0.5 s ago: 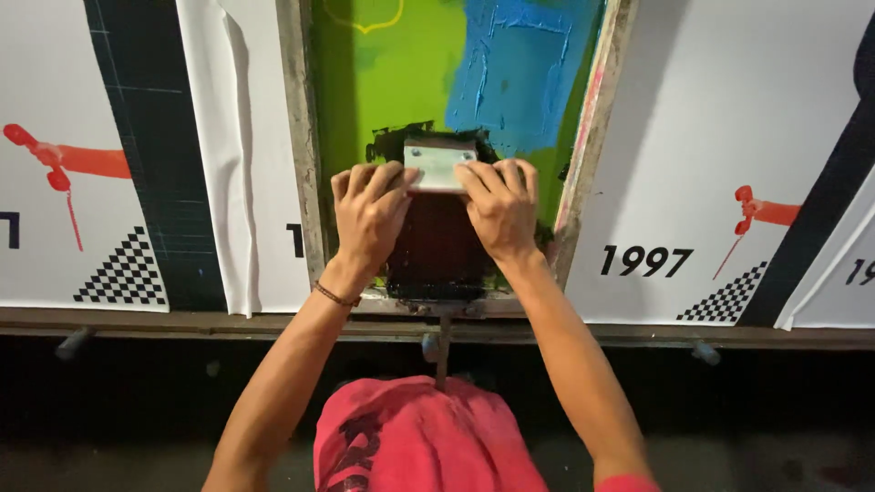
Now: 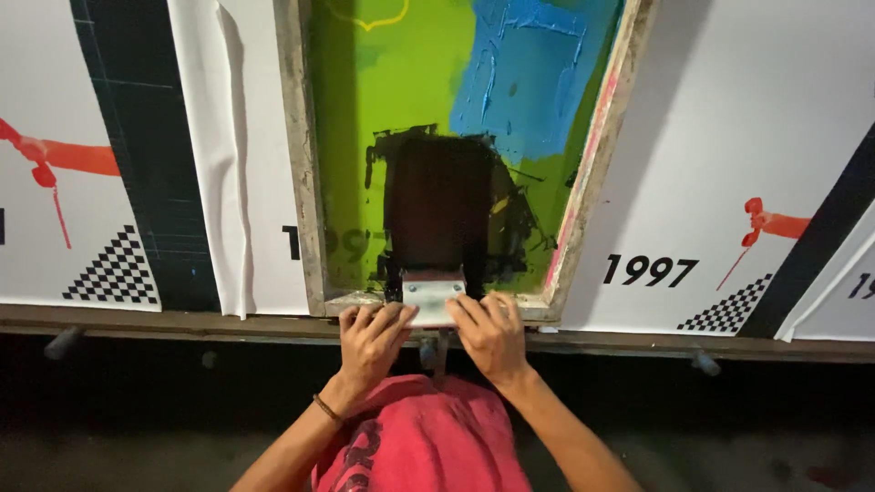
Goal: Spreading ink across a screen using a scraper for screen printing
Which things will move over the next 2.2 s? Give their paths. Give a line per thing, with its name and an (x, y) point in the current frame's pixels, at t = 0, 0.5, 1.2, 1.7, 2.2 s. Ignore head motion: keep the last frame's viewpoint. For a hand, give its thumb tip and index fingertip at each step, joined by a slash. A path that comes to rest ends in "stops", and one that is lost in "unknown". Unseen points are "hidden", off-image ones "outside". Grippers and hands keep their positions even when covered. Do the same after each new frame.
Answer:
small metal squeegee: (433, 299) (448, 192) (442, 250) (440, 210) (437, 307)
left hand: (411, 324)/(415, 309) (421, 217)/(421, 214) (417, 267)/(419, 263) (410, 235)/(416, 222) (415, 330)/(420, 320)
right hand: (460, 313)/(449, 301) (484, 214)/(472, 201) (478, 267)/(467, 258) (469, 228)/(458, 214) (463, 327)/(452, 310)

